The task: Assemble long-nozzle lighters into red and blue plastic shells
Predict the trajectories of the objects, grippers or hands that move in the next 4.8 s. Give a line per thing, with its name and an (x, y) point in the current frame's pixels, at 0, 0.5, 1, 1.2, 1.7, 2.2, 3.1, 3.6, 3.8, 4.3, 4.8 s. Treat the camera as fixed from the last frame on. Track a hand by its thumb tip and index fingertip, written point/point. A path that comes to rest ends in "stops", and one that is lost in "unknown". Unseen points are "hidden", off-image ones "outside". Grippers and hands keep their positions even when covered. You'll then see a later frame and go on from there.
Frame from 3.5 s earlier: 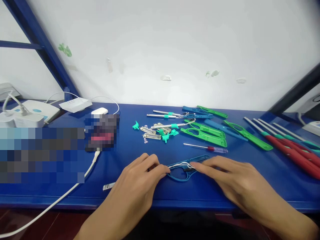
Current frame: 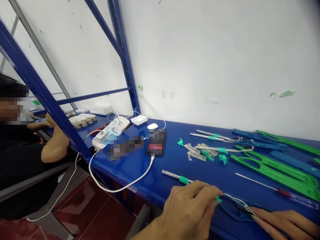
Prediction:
green plastic lighter trigger: (218, 199) (223, 203) (224, 200) (225, 201) (229, 200) (226, 199) (220, 200) (216, 192) (215, 188) (221, 194) (236, 202)
left hand: (214, 199)/(222, 193) (220, 202)/(222, 199) (215, 199)/(222, 201) (215, 199)/(223, 203) (213, 199)/(223, 187) (215, 197)/(224, 195) (213, 203)/(218, 215) (218, 193)/(225, 201) (214, 190)/(225, 193) (216, 194)/(226, 196) (227, 194)/(239, 203)

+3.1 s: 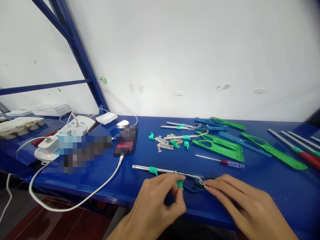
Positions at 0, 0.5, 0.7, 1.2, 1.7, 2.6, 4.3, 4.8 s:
blue plastic lighter shell half: (197, 184) (197, 183) (197, 183) (197, 183) (199, 184) (200, 184) (205, 188) (204, 185)
green plastic lighter trigger: (180, 184) (178, 177) (177, 175) (181, 178) (193, 181) (194, 182) (198, 191) (197, 188)
left hand: (175, 188)/(178, 198) (179, 178)/(185, 183) (176, 177)/(184, 176) (178, 179)/(185, 178) (187, 176)/(195, 181) (183, 176)/(190, 179) (186, 184)/(195, 187) (186, 186)/(196, 181)

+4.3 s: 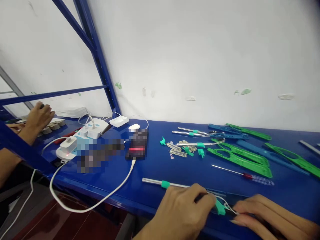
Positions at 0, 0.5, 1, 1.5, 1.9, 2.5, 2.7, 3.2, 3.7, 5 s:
blue plastic lighter shell half: (229, 205) (227, 201) (227, 202) (226, 199) (225, 199) (225, 198) (225, 198) (226, 199) stops
metal lighter nozzle with green collar and wires: (166, 185) (166, 181) (165, 183) (167, 177) (167, 174) (168, 175) (167, 175) (168, 175) (166, 178) (165, 183)
green plastic lighter trigger: (219, 207) (218, 203) (219, 206) (216, 201) (215, 199) (214, 197) stops
left hand: (205, 197)/(215, 201) (204, 199)/(216, 195) (207, 199)/(214, 206) (200, 193)/(216, 190) (197, 185)/(207, 193) (199, 186)/(207, 185) (199, 186)/(206, 188) (198, 186)/(205, 190) (199, 187)/(206, 191) (198, 181)/(204, 190)

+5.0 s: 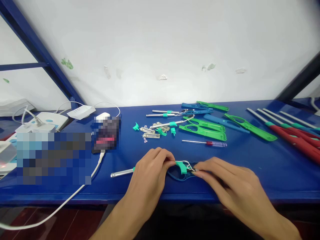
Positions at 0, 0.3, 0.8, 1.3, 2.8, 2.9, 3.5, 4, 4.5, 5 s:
blue plastic lighter shell half: (190, 171) (189, 170) (189, 170) (189, 168) (182, 168) stops
metal lighter nozzle with green collar and wires: (135, 170) (135, 171) (136, 171) (138, 169) (133, 168) (133, 166) (134, 165) (135, 164) (136, 163) (138, 160)
left hand: (168, 160)/(173, 166) (168, 160)/(173, 166) (175, 170)/(181, 167) (183, 179)/(187, 172) (153, 162)/(167, 161) (153, 162)/(168, 162) (154, 160)/(165, 161) (151, 161)/(166, 160) stops
right hand: (199, 171)/(196, 173) (198, 173)/(195, 174) (201, 174)/(192, 173) (203, 178)/(190, 168) (191, 167)/(178, 164) stops

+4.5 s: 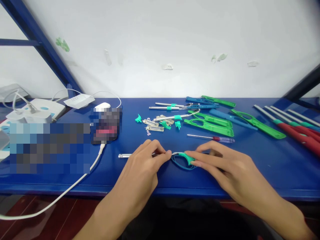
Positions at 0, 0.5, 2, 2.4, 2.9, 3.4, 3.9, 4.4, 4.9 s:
blue plastic lighter shell half: (189, 161) (189, 161) (188, 160) (188, 160) (189, 160) (191, 159) (198, 157) stops
left hand: (155, 154)/(174, 154) (156, 152)/(172, 154) (155, 154)/(171, 155) (156, 152)/(170, 157) (154, 153)/(170, 155) (180, 163)/(189, 155) (190, 169)/(191, 159) (190, 171)/(194, 160) (188, 171)/(194, 158)
right hand: (201, 161)/(184, 157) (200, 160)/(184, 157) (199, 159)/(184, 156) (199, 159)/(184, 154) (199, 160)/(184, 155) (199, 160)/(184, 154) (211, 162)/(207, 159) (220, 165)/(203, 161) (220, 173)/(202, 164)

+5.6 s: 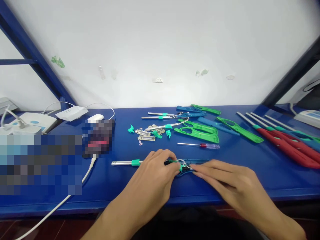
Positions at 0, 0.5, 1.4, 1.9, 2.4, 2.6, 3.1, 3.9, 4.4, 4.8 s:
left hand: (169, 169)/(180, 174) (167, 168)/(182, 173) (179, 178)/(185, 175) (177, 178)/(184, 177) (175, 177)/(183, 176) (174, 175)/(183, 172) (172, 175)/(183, 173) (174, 172)/(182, 172) (171, 171)/(181, 172) (177, 189)/(186, 171)
right hand: (204, 174)/(189, 171) (203, 173)/(190, 170) (204, 176)/(191, 170) (204, 174)/(188, 169) (203, 182)/(185, 167) (206, 179)/(186, 170) (206, 178)/(184, 168) (208, 178)/(186, 174) (214, 179)/(185, 174) (204, 178)/(185, 170)

